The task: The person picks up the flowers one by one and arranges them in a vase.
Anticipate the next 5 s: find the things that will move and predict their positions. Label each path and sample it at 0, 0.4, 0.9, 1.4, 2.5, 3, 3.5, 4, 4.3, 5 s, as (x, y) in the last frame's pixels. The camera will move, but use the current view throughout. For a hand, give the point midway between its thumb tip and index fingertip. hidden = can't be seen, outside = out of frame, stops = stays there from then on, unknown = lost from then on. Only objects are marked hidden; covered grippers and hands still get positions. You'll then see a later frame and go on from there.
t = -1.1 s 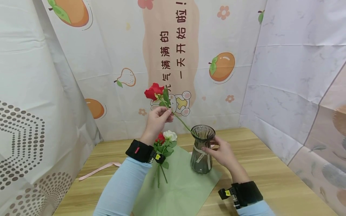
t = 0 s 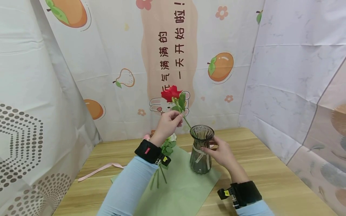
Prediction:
red rose with long leafy stem: (180, 109) (185, 112) (192, 116) (199, 121) (205, 127) stops
left hand: (186, 117) (190, 120) (196, 124) (201, 129) (204, 136) (202, 132) (191, 125) (180, 129) (177, 130) (168, 135)

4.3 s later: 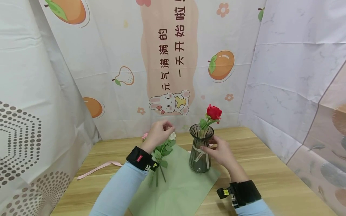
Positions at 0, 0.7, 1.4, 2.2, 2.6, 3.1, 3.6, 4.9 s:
left hand: (176, 129) (168, 133) (166, 139) (167, 145) (167, 148) (165, 150) stops

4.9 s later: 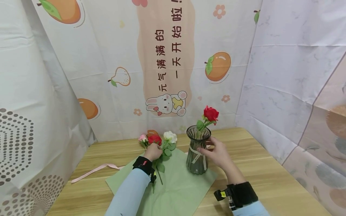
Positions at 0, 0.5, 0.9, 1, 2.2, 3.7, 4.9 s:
white rose with long leafy stem: (164, 151) (164, 150) (165, 147) (164, 146) (161, 149) (162, 145) (155, 135)
left hand: (161, 153) (165, 152) (164, 150) (164, 149) (160, 149) (162, 147) (159, 134)

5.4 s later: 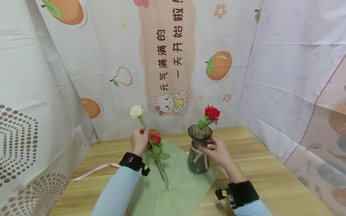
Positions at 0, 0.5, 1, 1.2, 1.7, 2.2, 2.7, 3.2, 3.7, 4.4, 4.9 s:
white rose with long leafy stem: (148, 133) (138, 133) (124, 133) (124, 133) (119, 134) (117, 131) (126, 126) (129, 123) (127, 117) (129, 109) (133, 108)
left hand: (149, 132) (141, 131) (126, 132) (124, 132) (119, 132) (117, 128) (127, 125) (131, 121) (130, 115) (131, 107) (135, 106)

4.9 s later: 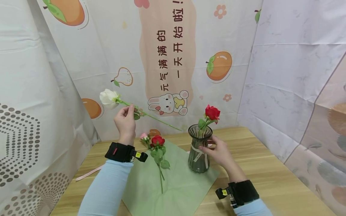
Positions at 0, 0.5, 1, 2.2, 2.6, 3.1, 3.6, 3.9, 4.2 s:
white rose with long leafy stem: (134, 108) (138, 107) (143, 106) (158, 108) (163, 110) (169, 111) (175, 112) (178, 113) (184, 114)
left hand: (135, 106) (140, 104) (146, 104) (161, 106) (167, 107) (174, 111) (180, 114) (183, 115) (188, 116)

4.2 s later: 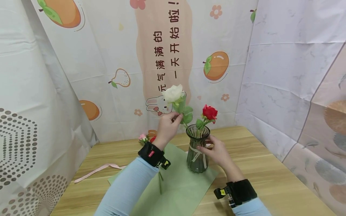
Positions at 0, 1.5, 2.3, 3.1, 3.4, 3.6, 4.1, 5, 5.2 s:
white rose with long leafy stem: (181, 114) (198, 125) stops
left hand: (185, 117) (198, 130) (197, 128) (189, 123) (182, 122) (179, 123) (173, 128) (174, 146) (173, 150)

